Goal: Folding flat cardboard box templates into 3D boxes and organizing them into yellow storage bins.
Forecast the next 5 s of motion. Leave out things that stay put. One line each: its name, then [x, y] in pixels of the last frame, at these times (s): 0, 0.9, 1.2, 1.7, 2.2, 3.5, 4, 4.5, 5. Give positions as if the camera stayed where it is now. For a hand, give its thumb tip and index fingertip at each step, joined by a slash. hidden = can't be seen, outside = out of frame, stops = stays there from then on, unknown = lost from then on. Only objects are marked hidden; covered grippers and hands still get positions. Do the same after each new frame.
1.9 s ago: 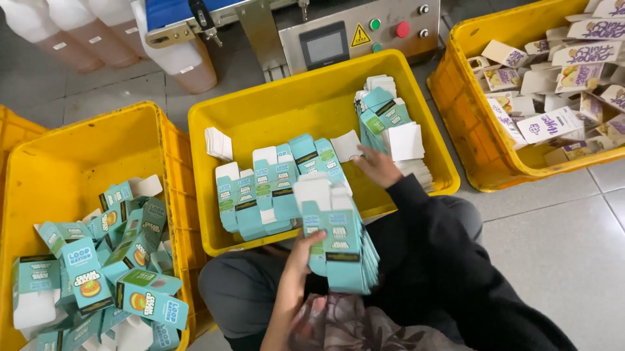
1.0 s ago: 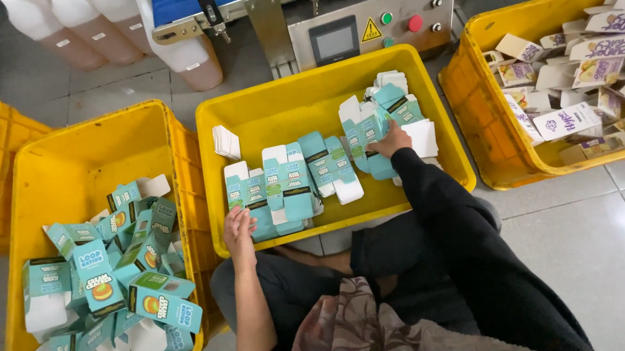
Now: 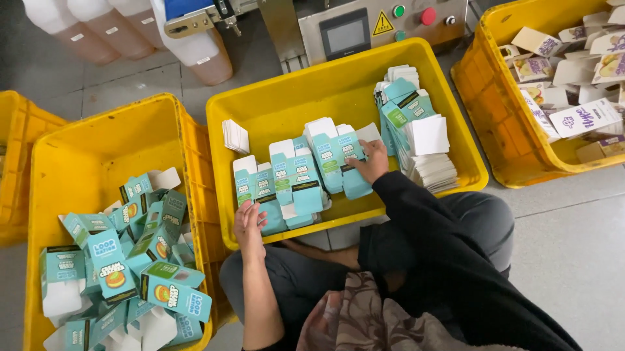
teal cream cracker carton: hidden [339, 162] [336, 160] [319, 210] [330, 213] [361, 242] [357, 265] [347, 254] [347, 245]
left hand: [255, 206]/[250, 203] [267, 211]/[257, 203] [268, 212]/[258, 205] [350, 222]/[307, 189] [331, 219]/[328, 221] [353, 257]/[322, 201] [356, 267]/[339, 229] [370, 272]/[330, 220] [360, 267]/[332, 223]
right hand: [347, 162]/[360, 140] [348, 158]/[361, 149] [347, 159]/[355, 147] [341, 251]/[332, 224] [347, 235]/[353, 196] [371, 225]/[373, 177] [361, 250]/[362, 231] [348, 244]/[364, 233] [344, 256]/[372, 208]

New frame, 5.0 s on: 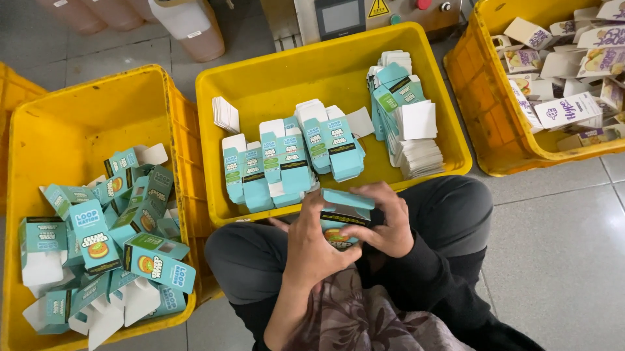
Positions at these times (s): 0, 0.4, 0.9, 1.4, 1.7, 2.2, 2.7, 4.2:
teal cream cracker carton: [344, 220] [342, 219] [338, 219] [325, 217] [323, 213] [202, 191] [209, 195] [228, 195]
white paper insert: hidden hidden hidden hidden [418, 118] [409, 120] [411, 115] [319, 141]
left hand: [356, 243]/[330, 199] [350, 240]/[317, 201] [356, 240]/[300, 195] [340, 228]/[280, 187] [343, 221]/[295, 176] [202, 182]/[226, 171] [208, 186]/[229, 179] [209, 184]/[231, 182]
right hand: [340, 232]/[371, 184] [358, 211]/[356, 202] [352, 211]/[346, 198] [330, 219]/[324, 200] [336, 218]/[329, 187] [420, 139]/[415, 103] [410, 136]/[418, 96] [324, 143]/[323, 135]

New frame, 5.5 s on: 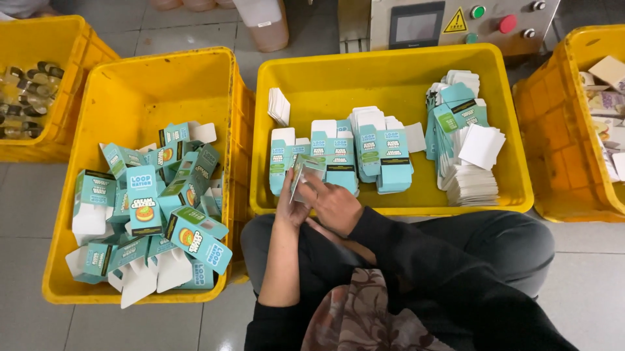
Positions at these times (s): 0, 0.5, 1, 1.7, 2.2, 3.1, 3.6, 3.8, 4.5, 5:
teal cream cracker carton: [307, 177] [307, 177] [307, 177] [141, 179] [119, 220] stops
teal cream cracker carton: hidden hidden hidden hidden [377, 150] [360, 201] [376, 193] [375, 186] [394, 222] [382, 204]
left hand: [289, 168]/[306, 173] [289, 164]/[304, 172] [289, 164]/[305, 171] [136, 198]/[152, 200] [341, 179]/[333, 166] [341, 222]/[352, 201] [372, 196]/[365, 198] [370, 199]/[359, 177] [377, 228]/[376, 179] [392, 216]/[357, 173]
right hand: [305, 212]/[305, 189] [314, 187]/[311, 189] [311, 188]/[303, 184] [363, 225]/[353, 219] [385, 179]/[388, 169] [386, 203]/[385, 189] [402, 218]/[411, 177] [403, 209]/[419, 168] [413, 233]/[402, 187] [378, 239]/[412, 182]

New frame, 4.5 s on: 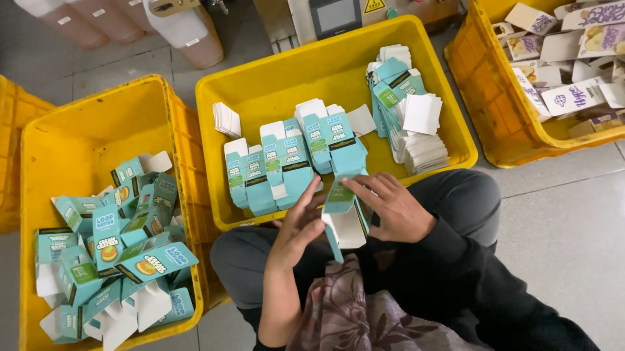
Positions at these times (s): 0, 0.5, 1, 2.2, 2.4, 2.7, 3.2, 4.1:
teal cream cracker carton: [346, 214] [329, 200] [351, 232] [352, 212] [350, 212] [349, 210] [347, 211] [243, 194]
left hand: [324, 226]/[320, 178] [338, 210]/[298, 176] [339, 229]/[329, 205] [386, 234]/[305, 192] [383, 233]/[306, 197] [386, 231]/[301, 191] [381, 234]/[306, 191] [248, 188]/[258, 179]
right hand: [370, 220]/[345, 180] [333, 235]/[353, 173] [361, 219]/[359, 203] [365, 195]/[360, 188] [361, 199]/[357, 190] [362, 204]/[353, 196] [343, 212]/[328, 200] [418, 130]/[425, 94]

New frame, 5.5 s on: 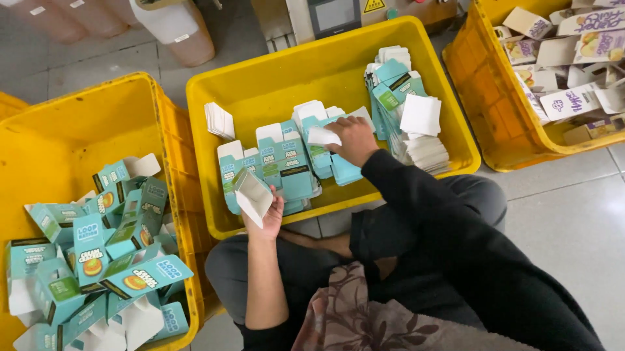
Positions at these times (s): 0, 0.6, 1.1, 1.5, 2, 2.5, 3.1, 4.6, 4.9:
teal cream cracker carton: [252, 195] [285, 179] [302, 180] [300, 182] [310, 171] [219, 168] [138, 161] stops
teal cream cracker carton: hidden hidden hidden hidden hidden [335, 145] [327, 145] [320, 168] [335, 168]
white paper insert: [324, 137] [341, 118] [304, 182] [300, 178] hidden hidden hidden hidden hidden
left hand: [235, 191]/[259, 188] [283, 173]/[299, 175] [282, 176]/[303, 179] [284, 169]/[305, 172] [289, 157]/[316, 164] [195, 183]/[222, 177] [278, 179]/[270, 172] [309, 161]/[298, 174] [314, 172]/[328, 172]
right hand: [331, 149]/[329, 128] [337, 130]/[345, 111] [312, 186]/[300, 187] [304, 186]/[310, 190] [314, 174]/[319, 180] [342, 225]/[321, 219] [340, 156]/[355, 140] [384, 181]/[371, 165] [380, 236]/[382, 157]

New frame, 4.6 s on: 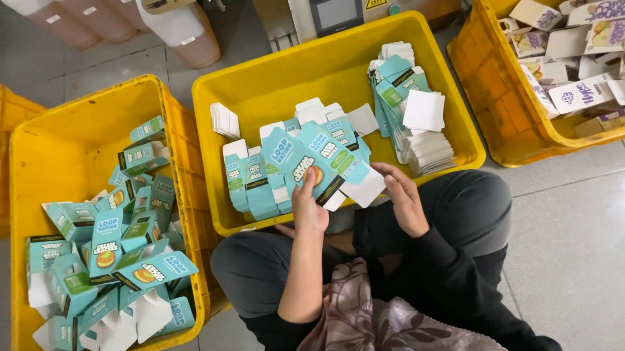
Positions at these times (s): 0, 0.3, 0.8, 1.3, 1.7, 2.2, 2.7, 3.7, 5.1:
teal cream cracker carton: [322, 166] [338, 166] [367, 175] [342, 183] [343, 199] [338, 191] [340, 194] [342, 194] [247, 187]
left hand: [311, 158]/[302, 172] [316, 169]/[331, 170] [322, 190]/[289, 170] [357, 182]/[320, 154] [352, 189]/[332, 170] [357, 204]/[326, 160] [354, 208]/[320, 158] [356, 209]/[315, 159] [222, 180]/[253, 167]
right hand: [386, 178]/[373, 163] [380, 233]/[383, 154] [375, 187]/[371, 159] [352, 171]/[350, 143] [346, 182]/[346, 176] [343, 187]/[359, 153] [353, 177]/[349, 168] [350, 177]/[338, 163] [420, 133]/[427, 95]

